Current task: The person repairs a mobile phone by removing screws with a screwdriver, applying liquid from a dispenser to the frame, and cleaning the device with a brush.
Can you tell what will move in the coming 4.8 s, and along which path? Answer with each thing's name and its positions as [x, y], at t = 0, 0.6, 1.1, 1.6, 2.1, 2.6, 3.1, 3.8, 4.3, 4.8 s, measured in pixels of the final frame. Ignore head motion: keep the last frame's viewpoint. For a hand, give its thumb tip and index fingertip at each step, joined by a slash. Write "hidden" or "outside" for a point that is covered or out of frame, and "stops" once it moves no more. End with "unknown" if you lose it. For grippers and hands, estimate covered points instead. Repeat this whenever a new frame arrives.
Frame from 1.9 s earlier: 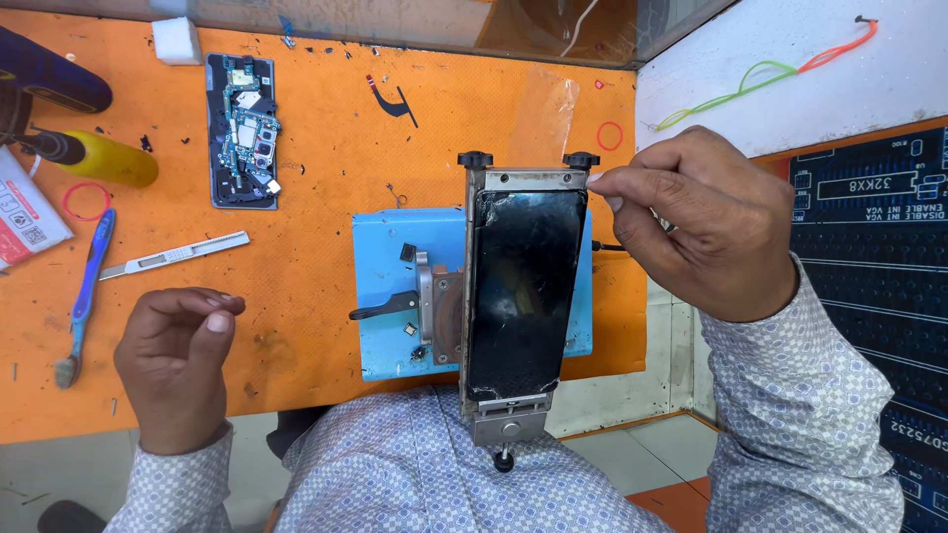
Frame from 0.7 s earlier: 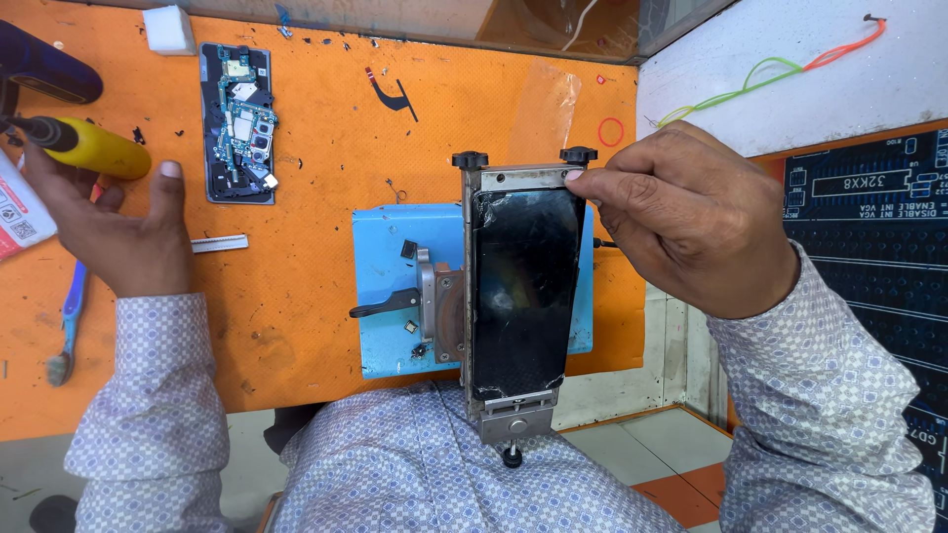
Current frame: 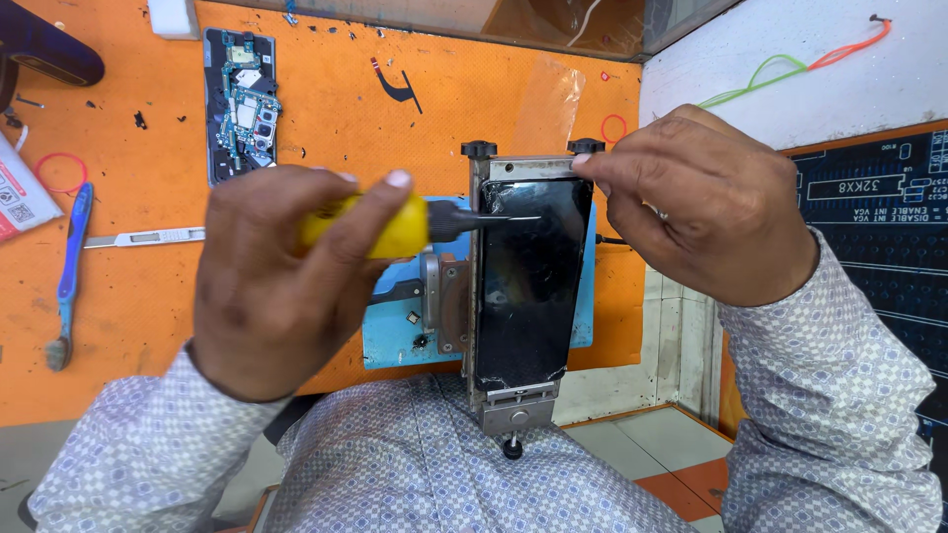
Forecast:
yellow needle-tip dispenser bottle: [378, 225] [443, 206] [437, 210] [442, 208] [444, 203] [277, 238] [269, 277] stops
left hand: [385, 237]/[390, 177] [450, 217]/[487, 172] [462, 214]/[491, 180] [477, 219]/[503, 183] [475, 219]/[504, 178] [341, 261]/[268, 211] [304, 281]/[246, 259] stops
right hand: [610, 176]/[587, 159] [593, 184]/[586, 167] [591, 187]/[580, 170] [598, 185]/[585, 169] [597, 182]/[590, 163] [585, 185]/[575, 167] [573, 185]/[562, 170] [591, 174]/[576, 167] stops

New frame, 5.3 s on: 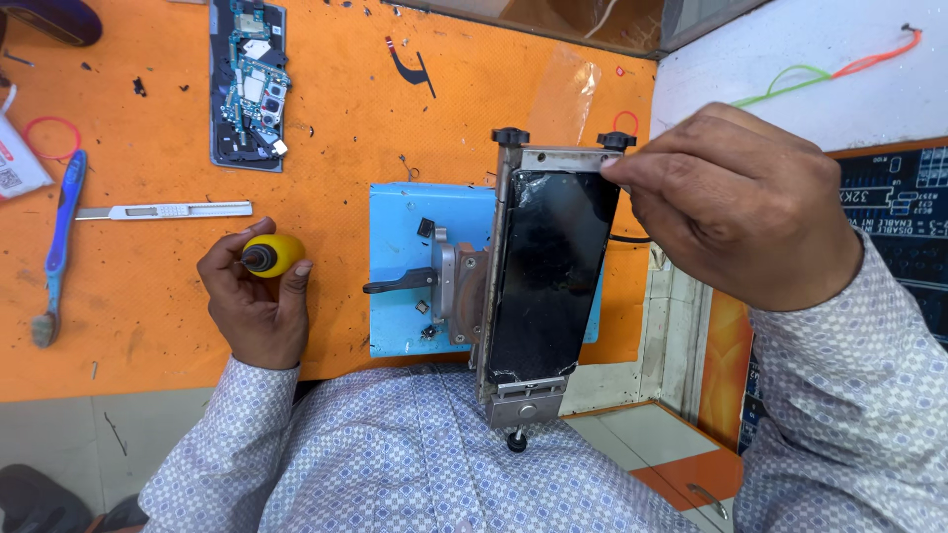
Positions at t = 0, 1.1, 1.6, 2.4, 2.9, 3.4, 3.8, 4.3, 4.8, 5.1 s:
left hand: [306, 259]/[248, 233] [305, 259]/[246, 234] [305, 259]/[246, 234] [304, 261]/[246, 236] [306, 259]/[247, 233] [307, 261]/[249, 236] [306, 261]/[248, 236] [304, 263]/[244, 236] [395, 408]/[389, 391] [438, 420]/[452, 398]
right hand: [625, 170]/[616, 163] [645, 170]/[629, 158] [642, 173]/[633, 159] [643, 171]/[630, 160] [641, 174]/[627, 161] [638, 175]/[624, 160] [644, 171]/[629, 158] [629, 172]/[619, 159] [623, 166]/[613, 157] [655, 153]/[639, 150]

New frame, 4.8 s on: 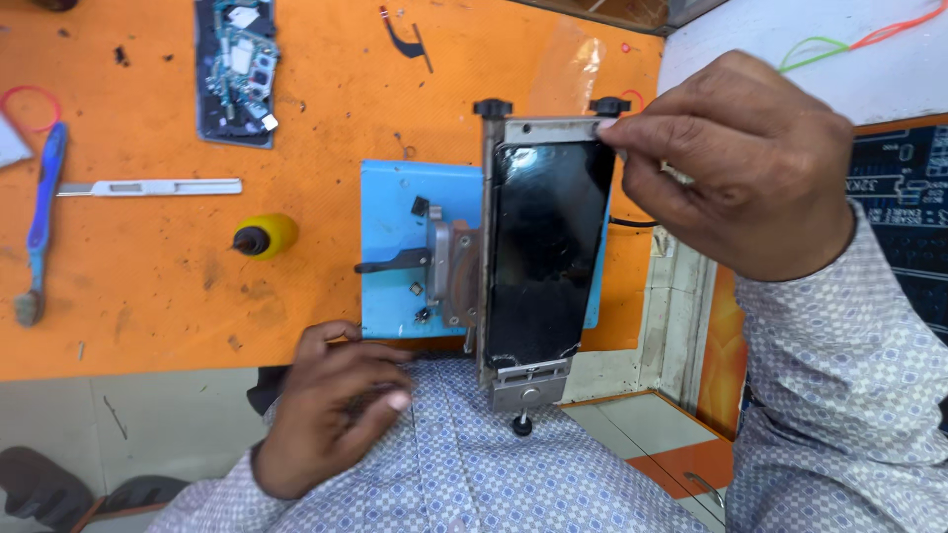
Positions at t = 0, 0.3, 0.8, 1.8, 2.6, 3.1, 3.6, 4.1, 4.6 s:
yellow needle-tip dispenser bottle: [267, 235] [267, 235] [267, 235] [267, 235] [267, 235] [262, 225] [442, 192] [502, 150] [511, 155]
left hand: [392, 388]/[386, 371] [435, 401]/[449, 380] [473, 340]/[497, 361] [513, 446]/[537, 442] [283, 280]/[207, 238] [292, 236]/[242, 197] [447, 227]/[463, 143] [499, 184]/[558, 107] [506, 184]/[569, 119]
right hand: [632, 137]/[622, 126] [666, 125]/[650, 120] [635, 240]/[643, 230] [650, 234]/[658, 224] [668, 152]/[671, 133] [655, 158]/[661, 138] stops

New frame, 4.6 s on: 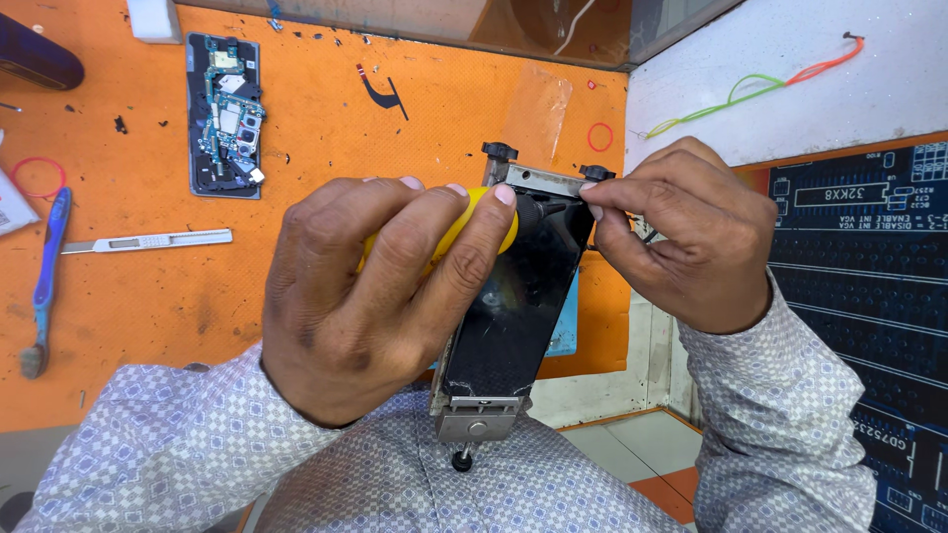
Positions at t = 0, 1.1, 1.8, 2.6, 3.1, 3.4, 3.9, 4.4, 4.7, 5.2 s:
yellow needle-tip dispenser bottle: [456, 222] [439, 235] [454, 234] [440, 229] [374, 246] [368, 251] [363, 256] stops
left hand: [458, 243]/[501, 191] [444, 257]/[467, 196] [452, 247]/[489, 202] [447, 253]/[465, 192] [395, 264]/[387, 207] [393, 271]/[376, 209] [398, 277]/[361, 219] [404, 284]/[363, 224] stops

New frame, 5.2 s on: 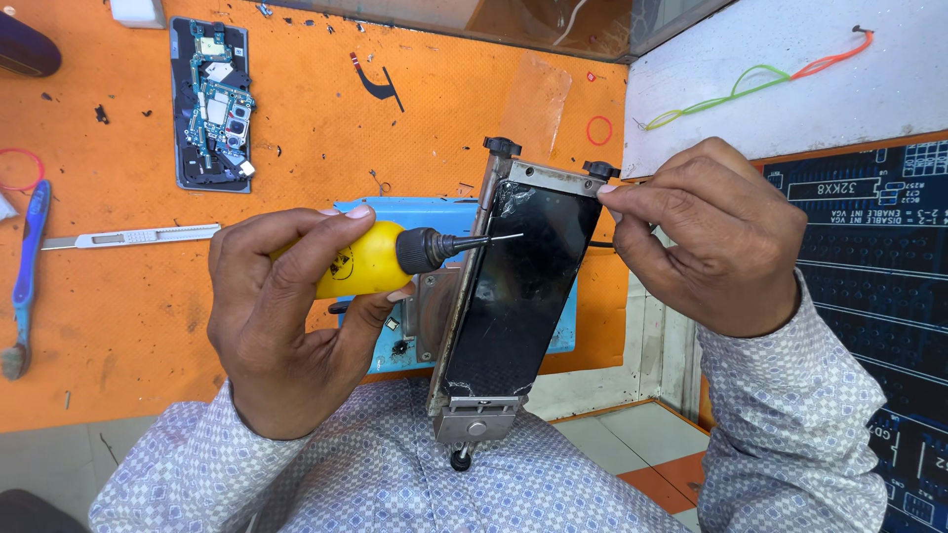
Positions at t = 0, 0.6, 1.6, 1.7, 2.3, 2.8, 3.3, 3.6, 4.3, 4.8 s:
yellow needle-tip dispenser bottle: [360, 259] [354, 258] [351, 258] [349, 259] [348, 261] [367, 245] [401, 221] stops
left hand: [400, 284]/[357, 220] [399, 284]/[349, 222] [395, 284]/[349, 222] [395, 285]/[347, 223] [393, 286]/[346, 223] [380, 257]/[378, 204] [408, 229]/[437, 186] [409, 233]/[439, 192] stops
right hand: [614, 201]/[610, 186] [610, 200]/[608, 184] [574, 205]/[570, 184] [572, 205]/[569, 182] [565, 201]/[562, 180] stops

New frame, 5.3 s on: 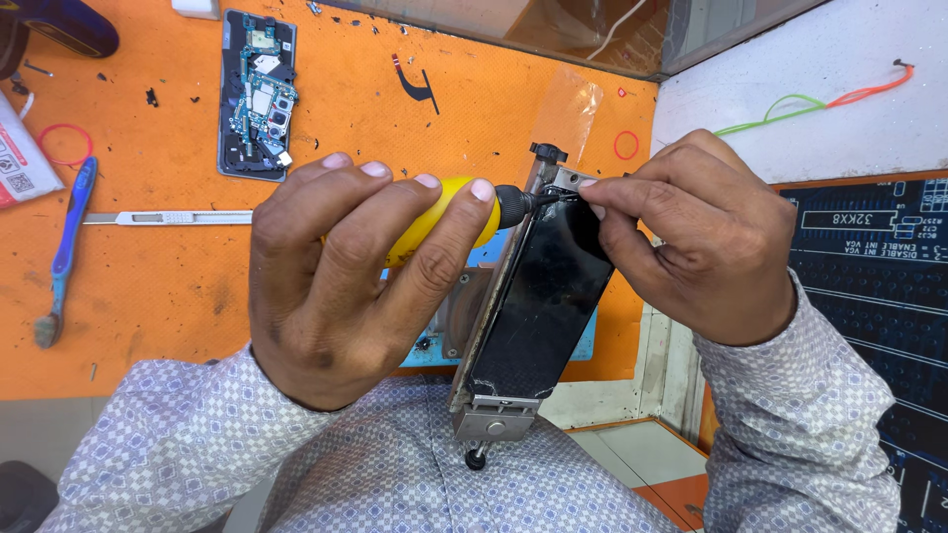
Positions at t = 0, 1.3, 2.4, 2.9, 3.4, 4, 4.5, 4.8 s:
yellow needle-tip dispenser bottle: [444, 216] [344, 236] [322, 248] [322, 247] [322, 246] [339, 246] [427, 219] [428, 220]
left hand: [445, 224]/[484, 187] [384, 248]/[341, 198] [381, 262]/[310, 210] [382, 262]/[311, 210] [382, 262]/[312, 207] [384, 258]/[334, 207] [444, 232]/[465, 188] [439, 226]/[466, 190]
right hand: [597, 199]/[596, 179] [590, 199]/[589, 180] [587, 195]/[588, 180] stops

